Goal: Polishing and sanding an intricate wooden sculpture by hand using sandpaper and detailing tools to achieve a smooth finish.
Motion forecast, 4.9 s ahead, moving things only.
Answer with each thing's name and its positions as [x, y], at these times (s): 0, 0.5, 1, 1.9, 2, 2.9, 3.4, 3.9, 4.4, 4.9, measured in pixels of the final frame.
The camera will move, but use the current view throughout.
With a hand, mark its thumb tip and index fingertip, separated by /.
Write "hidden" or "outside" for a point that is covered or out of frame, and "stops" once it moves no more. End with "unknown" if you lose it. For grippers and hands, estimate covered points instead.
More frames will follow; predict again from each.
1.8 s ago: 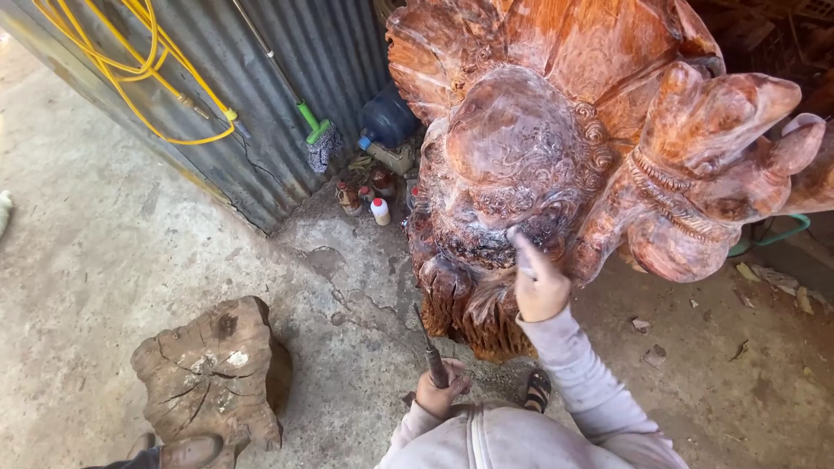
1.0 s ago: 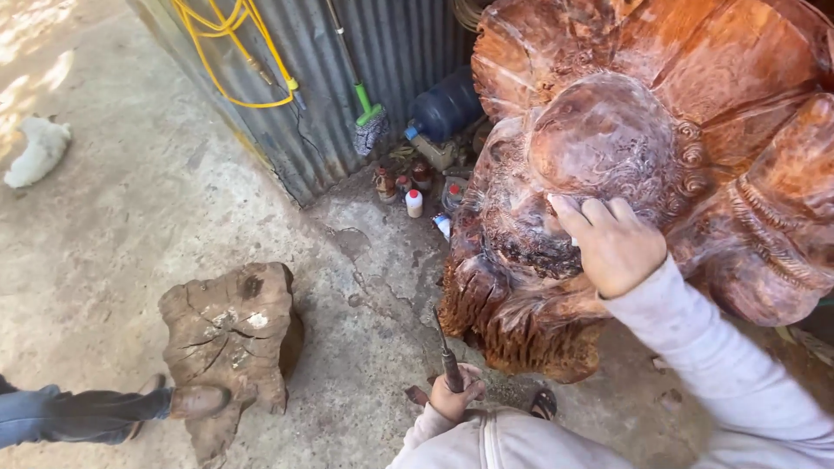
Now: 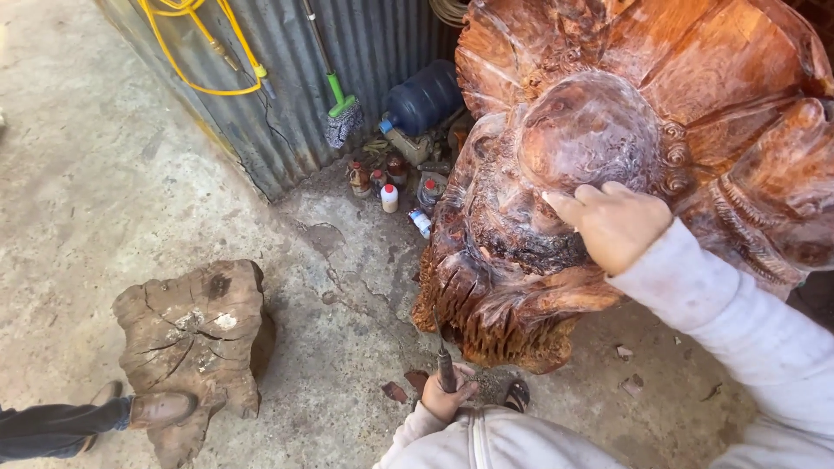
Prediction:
dark-handled metal scraper chisel: [443, 356] [432, 353] [450, 339] [470, 343] [475, 345] [478, 348] [474, 346] [451, 341] [458, 340] [631, 344]
small folded piece of sandpaper: [549, 201] [556, 193] [548, 179] [593, 194] [554, 192] [584, 180] [533, 172] [508, 330] [485, 347] [498, 329]
left hand: [477, 382]/[458, 390] [469, 379]/[450, 385] [482, 370]/[464, 373] [500, 375]/[479, 375] [503, 377]/[483, 378] [506, 381]/[488, 381] [504, 379]/[484, 381] [487, 366]/[468, 371] [496, 358]/[476, 364] [500, 337]/[503, 345]
right hand: [596, 211]/[551, 198] [605, 207]/[560, 185] [555, 178]/[535, 171] [600, 194]/[583, 188] [570, 203]/[546, 186] [587, 174]/[567, 169] [529, 172]/[527, 164] [506, 332]/[499, 314] [500, 352]/[483, 332] [605, 347]/[611, 356]

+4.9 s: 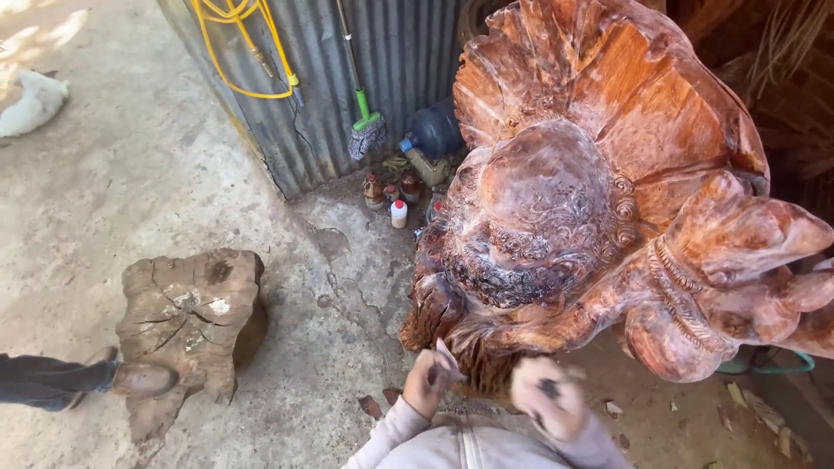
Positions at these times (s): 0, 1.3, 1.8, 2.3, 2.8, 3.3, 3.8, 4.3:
dark-handled metal scraper chisel: [549, 387] [733, 417] [737, 409] [729, 415] [727, 419] [727, 418] [724, 412] [714, 421]
small folded piece of sandpaper: [447, 356] [538, 253] [540, 254] [533, 257] [529, 263] [488, 243] [511, 245] [487, 249]
left hand: [448, 364]/[449, 372] [524, 263]/[530, 256] [524, 262]/[527, 251] [508, 259]/[522, 250] [519, 259]/[521, 255] [490, 254]/[485, 237] [506, 252]/[522, 247] [498, 250]/[503, 246]
right hand: [525, 386]/[526, 396] [715, 412]/[727, 388] [719, 409]/[716, 398] [706, 408]/[709, 402] [698, 409]/[698, 399] [698, 406]/[698, 396] [704, 406]/[699, 398] [687, 407]/[691, 404]

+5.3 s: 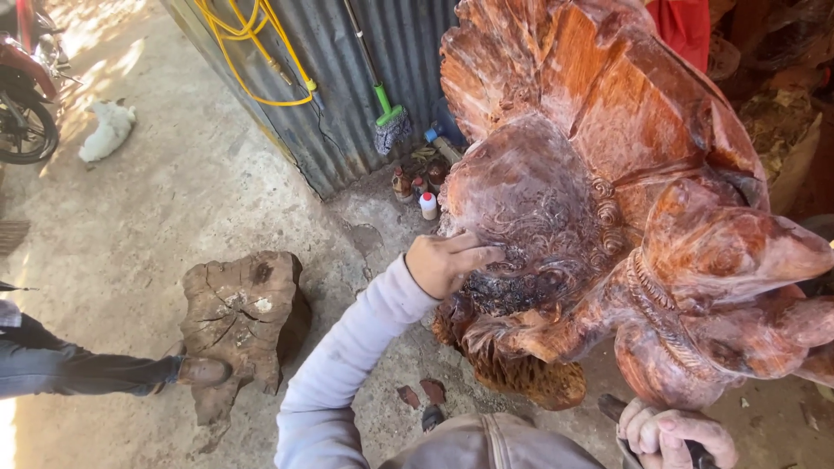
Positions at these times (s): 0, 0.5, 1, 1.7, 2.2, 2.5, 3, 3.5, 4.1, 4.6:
dark-handled metal scraper chisel: [695, 452] [702, 459] [696, 460] [696, 463] stops
small folded piece of sandpaper: [494, 254] [441, 269] [468, 253] [462, 271] [489, 273] [493, 281] [532, 275] [529, 277] [531, 280] [554, 276]
left hand: [458, 251]/[501, 254] [441, 267]/[453, 261] [478, 248]/[480, 249] [468, 266]/[468, 265] [481, 281]/[487, 273] [485, 282]/[496, 276] [523, 274]/[529, 269] [519, 276]/[523, 269] [529, 283]/[524, 277] [544, 292]/[549, 274]

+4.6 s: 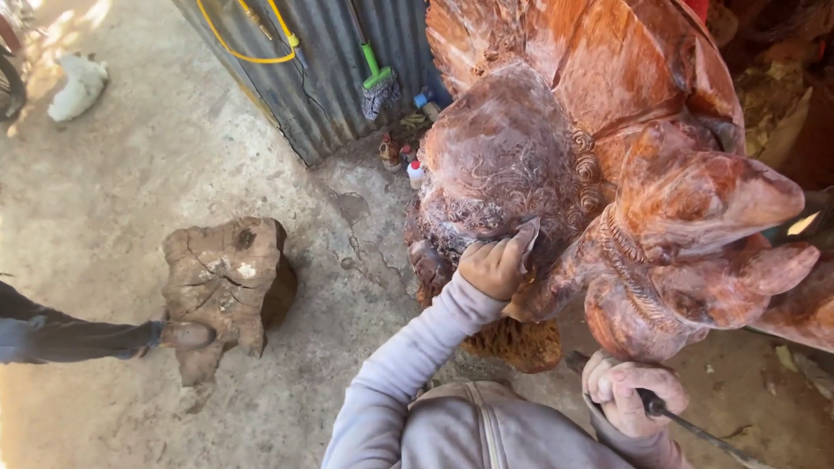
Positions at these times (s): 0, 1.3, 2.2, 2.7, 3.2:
small folded piece of sandpaper: [529, 233] [549, 230] [523, 233] [534, 245] [535, 263]
left hand: [519, 249]/[525, 232] [551, 247]/[559, 231] [503, 257]/[515, 231] [527, 259]/[532, 241] [529, 271]/[532, 248]
right hand: [619, 388]/[616, 379] [623, 387]/[620, 381] [601, 453]/[598, 446] unknown

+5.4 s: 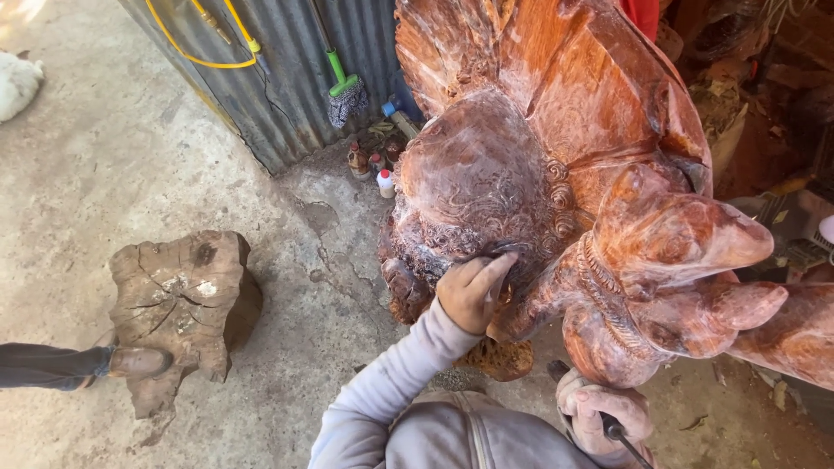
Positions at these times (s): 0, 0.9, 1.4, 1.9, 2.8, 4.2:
dark-handled metal scraper chisel: hidden [629, 438] [632, 435] [628, 430] [612, 427] [614, 429]
small folded piece of sandpaper: [502, 279] [483, 281] [510, 266] [495, 267] [520, 280] [512, 268]
left hand: [491, 273]/[509, 260] [487, 280]/[484, 266] [510, 269]/[503, 264] [499, 265]/[487, 265] [517, 281]/[510, 285] [508, 268]/[519, 258]

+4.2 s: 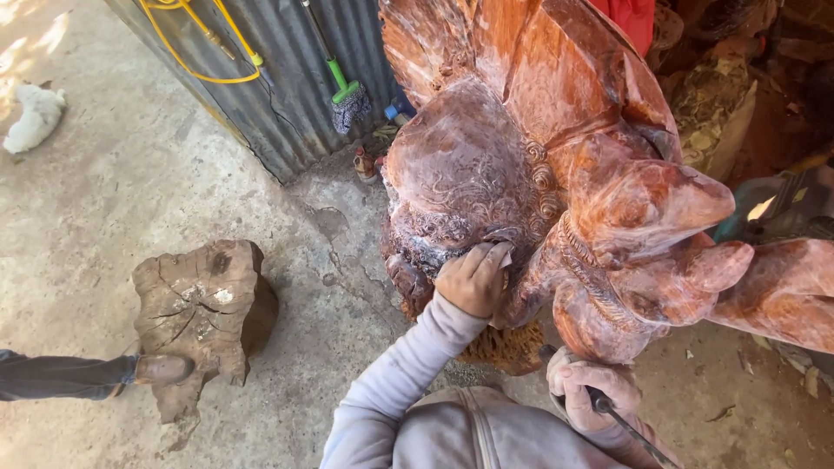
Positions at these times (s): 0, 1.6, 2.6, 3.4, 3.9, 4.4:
small folded piece of sandpaper: [504, 255] [512, 269] [513, 239] [527, 240] [509, 244] [456, 277]
left hand: [500, 256]/[510, 245] [507, 272]/[511, 273] [486, 239]/[506, 226] [509, 238]/[516, 224] [508, 239]/[505, 230] [456, 282]/[462, 270]

